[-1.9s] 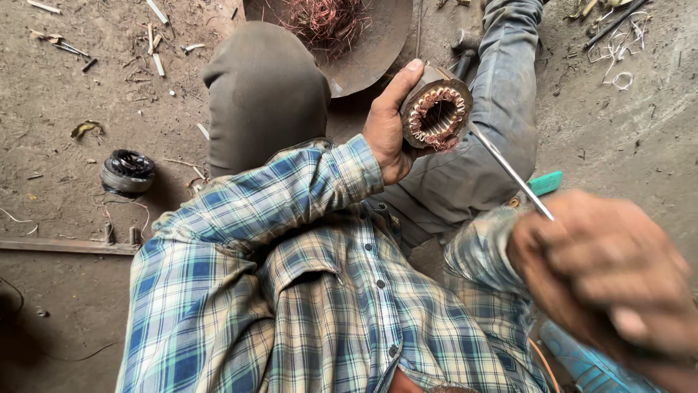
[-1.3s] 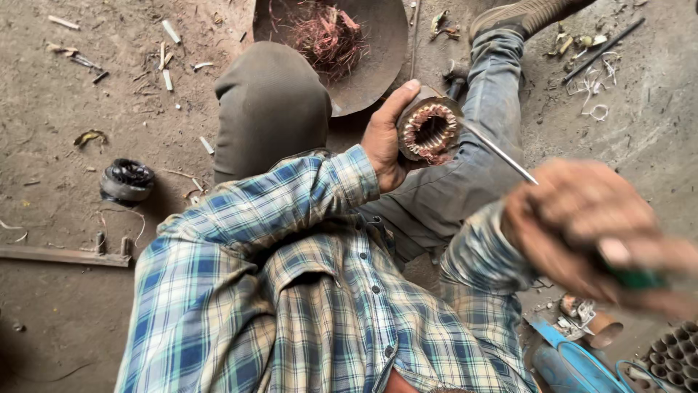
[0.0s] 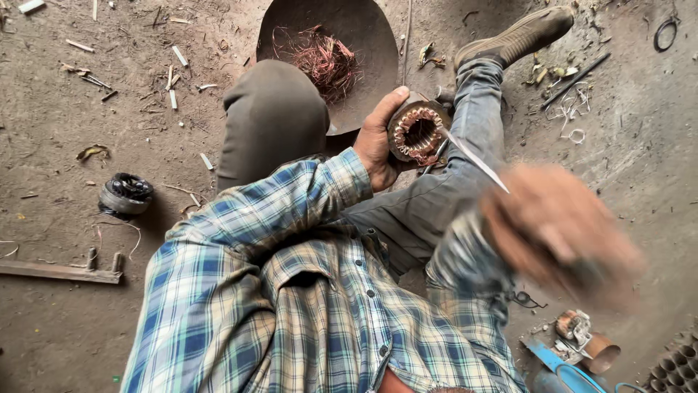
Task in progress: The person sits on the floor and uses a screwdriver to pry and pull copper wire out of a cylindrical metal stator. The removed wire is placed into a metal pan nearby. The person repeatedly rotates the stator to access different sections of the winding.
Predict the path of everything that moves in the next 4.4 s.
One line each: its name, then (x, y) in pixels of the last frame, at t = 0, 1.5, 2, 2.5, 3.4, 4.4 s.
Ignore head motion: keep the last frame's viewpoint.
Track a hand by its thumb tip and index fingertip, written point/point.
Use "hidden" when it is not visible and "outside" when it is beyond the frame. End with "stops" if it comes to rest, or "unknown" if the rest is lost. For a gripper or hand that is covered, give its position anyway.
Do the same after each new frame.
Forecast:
cylindrical metal stator with copper windings: (419, 130) (414, 129) (418, 132) (412, 131) (409, 122) (401, 162)
green-handled screwdriver: (518, 202) (521, 234) (498, 197) (503, 190) (497, 169) (416, 178)
left hand: (396, 90)/(427, 110) (394, 92)/(418, 106) (396, 92)/(423, 107) (396, 92)/(420, 106) (388, 84)/(411, 96) (405, 207)/(399, 110)
right hand: (613, 299)/(569, 243) (620, 328)/(559, 270) (569, 281)/(520, 240) (581, 252)/(528, 215) (567, 211)/(520, 178) (441, 165)/(395, 129)

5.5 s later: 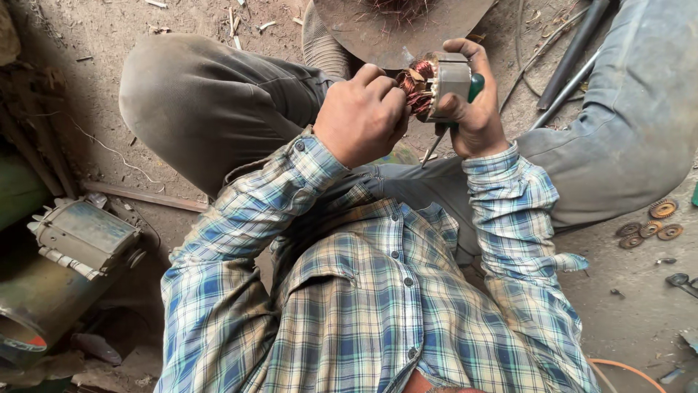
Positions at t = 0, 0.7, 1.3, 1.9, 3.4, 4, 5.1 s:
cylindrical metal stator with copper windings: (440, 87) (469, 79) (434, 64) (383, 44) (460, 55) (474, 86) (453, 107)
green-handled screwdriver: (449, 120) (473, 109) (426, 121) stops
small bundle of copper wire: (412, 90) (454, 89) (426, 36) hidden (364, 26) outside outside
left hand: (404, 115)/(394, 105) (371, 123)/(371, 112) (402, 51)/(405, 51) (365, 16)/(371, 22) (344, 37)/(355, 49) outside outside
right hand: (448, 101)/(451, 46) (496, 71)/(475, 47) (475, 52)/(437, 30) (412, 72)/(467, 9) (464, 43)/(478, 27) (479, 74)/(515, 14) (461, 107)/(493, 55)

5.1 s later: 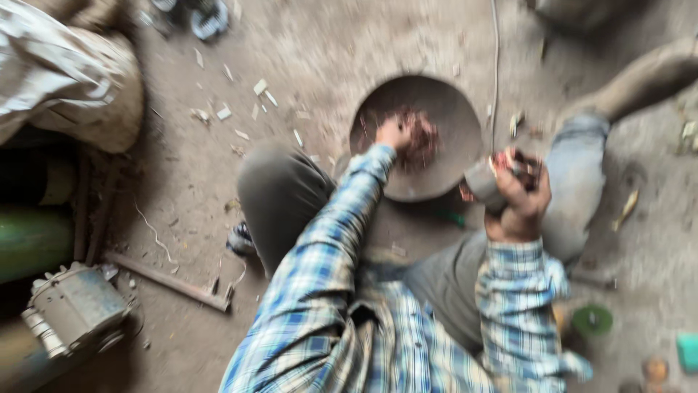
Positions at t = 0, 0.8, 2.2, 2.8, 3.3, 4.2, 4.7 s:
cylindrical metal stator with copper windings: (496, 180) (433, 170) (424, 158) (434, 145) (431, 152) (426, 161) (436, 162)
left hand: (415, 120)/(405, 117) (423, 153)/(443, 158) (403, 140)/(413, 131) (406, 136)/(410, 138) (419, 156)/(423, 164) (417, 166)/(415, 186) (426, 165)/(424, 176)
right hand: (504, 176)/(518, 155) (404, 194)/(472, 131) (453, 142)/(438, 139) (419, 146)/(449, 123) (430, 164)/(444, 123) (424, 150)/(425, 142) (437, 143)/(440, 136)

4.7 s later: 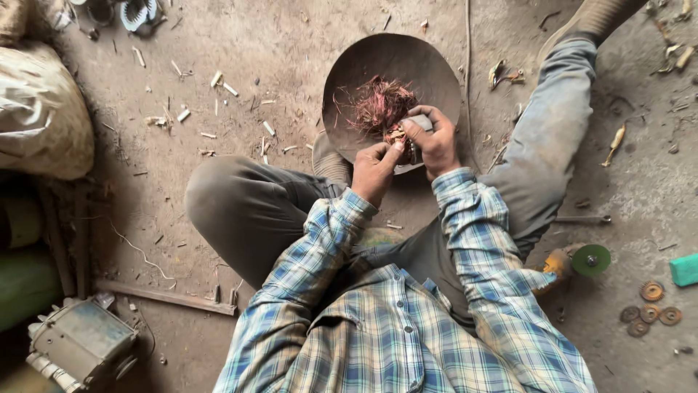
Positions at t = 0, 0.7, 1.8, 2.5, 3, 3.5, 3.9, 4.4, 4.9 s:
cylindrical metal stator with copper windings: (410, 135) (397, 137) (402, 115) (416, 125) (411, 123) (413, 128) (414, 130) (411, 127) (405, 130)
green-handled screwdriver: (392, 161) (392, 161) (450, 164) (421, 149) (418, 112) (393, 113) (423, 128) (454, 140) (422, 120)
left hand: (400, 141)/(401, 152) (369, 115)/(397, 118) (370, 103)/(391, 99) (387, 106)/(419, 103) (383, 111)/(413, 104) (385, 114)/(409, 106) (385, 116)/(407, 105) (383, 116)/(406, 105) (375, 119)/(399, 105)
right hand: (406, 115)/(409, 105) (482, 91)/(491, 86) (467, 162)/(474, 151) (620, 187)/(554, 158) (571, 142)/(547, 117) (563, 131)/(516, 105) (521, 121)/(564, 127) (587, 163)/(552, 132) (572, 141)/(534, 119)

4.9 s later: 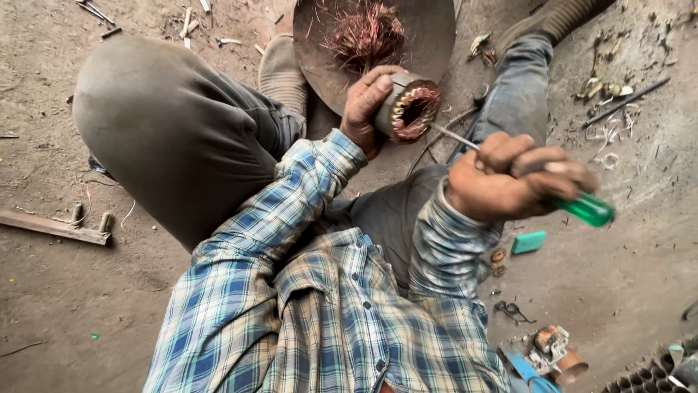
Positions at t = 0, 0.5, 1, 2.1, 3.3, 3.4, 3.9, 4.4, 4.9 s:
cylindrical metal stator with copper windings: (408, 107) (408, 100) (407, 105) (412, 96) (414, 88) (416, 91) (426, 95) (439, 100) (446, 115)
green-handled screwdriver: (518, 169) (572, 235) (539, 217) (539, 206) (419, 150) stops
left hand: (384, 77)/(410, 69) (376, 73)/(404, 66) (382, 76)/(406, 66) (383, 74)/(405, 62) (386, 53)/(415, 73) (392, 54)/(418, 82) (398, 68)/(412, 121) (408, 109)/(412, 90) (406, 118)/(418, 105)
right hand: (600, 236)/(584, 200) (620, 268)/(619, 238) (576, 255)/(566, 229) (574, 212)/(608, 218) (431, 99)/(437, 92) (465, 93)/(455, 72) (439, 123)/(435, 71) (454, 116)/(451, 80) (404, 134)/(488, 108)

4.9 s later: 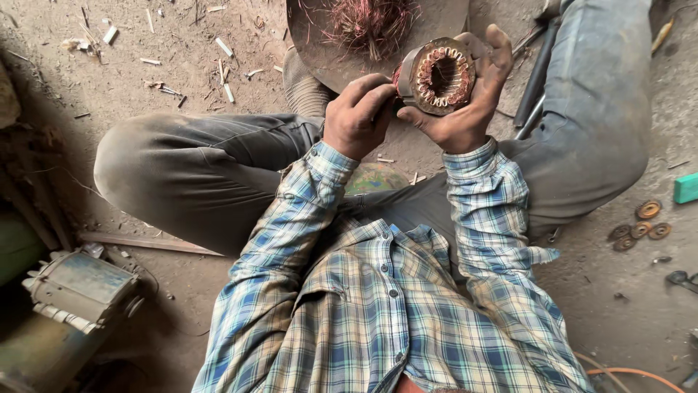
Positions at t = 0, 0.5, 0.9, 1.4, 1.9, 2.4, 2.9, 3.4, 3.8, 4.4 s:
cylindrical metal stator with copper windings: (437, 76) (443, 85) (431, 72) (429, 82) (420, 73) (448, 52) (447, 50) (443, 51) (446, 53) (467, 49)
left hand: (394, 101)/(392, 85) (401, 99)/(402, 80) (404, 101)/(410, 84) (406, 106)/(406, 99) (441, 101)/(410, 103) (392, 59)/(377, 83) (428, 70)/(414, 39) (422, 62)/(422, 61) (434, 83)/(430, 85) (389, 27)/(387, 33)
right hand: (400, 118)/(492, 39) (408, 117)/(501, 42) (455, 63)/(456, 37) (434, 78)/(445, 39) (429, 62)/(437, 47) (475, 35)/(468, 31) (456, 36)/(472, 23) (451, 40)/(465, 21) (461, 33)/(460, 28) (498, 34)/(482, 26)

